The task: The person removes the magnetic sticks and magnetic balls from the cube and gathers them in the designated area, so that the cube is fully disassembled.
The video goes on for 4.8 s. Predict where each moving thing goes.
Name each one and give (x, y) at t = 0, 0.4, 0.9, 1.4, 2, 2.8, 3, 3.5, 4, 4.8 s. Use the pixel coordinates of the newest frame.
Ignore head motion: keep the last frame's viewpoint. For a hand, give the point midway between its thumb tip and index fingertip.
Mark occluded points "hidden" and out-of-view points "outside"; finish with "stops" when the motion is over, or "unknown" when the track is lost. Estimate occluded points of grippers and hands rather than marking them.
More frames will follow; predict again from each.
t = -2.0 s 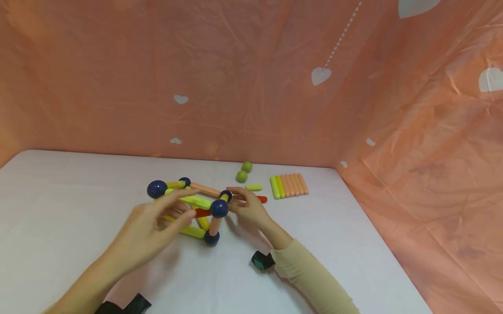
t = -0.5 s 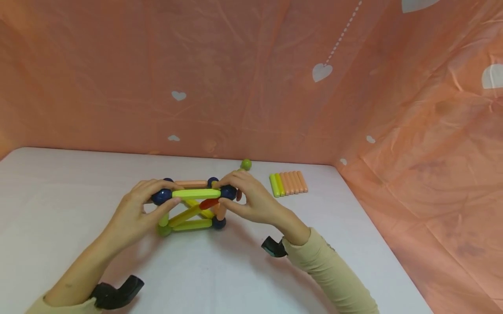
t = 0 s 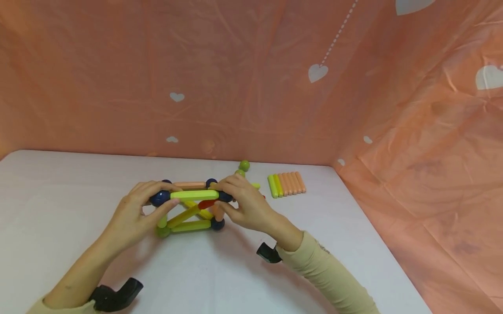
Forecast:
dark blue magnetic ball: (226, 195) (230, 191) (227, 193) (226, 192) (225, 193) (224, 192) (224, 194) (225, 194) (235, 219) (246, 203)
short lime green magnetic stick: hidden hidden hidden hidden hidden hidden hidden hidden (227, 212) (235, 199)
right hand: (209, 198) (212, 197) (214, 197) (211, 198) (214, 198) (213, 197) (213, 197) (212, 199) (209, 198) (235, 203)

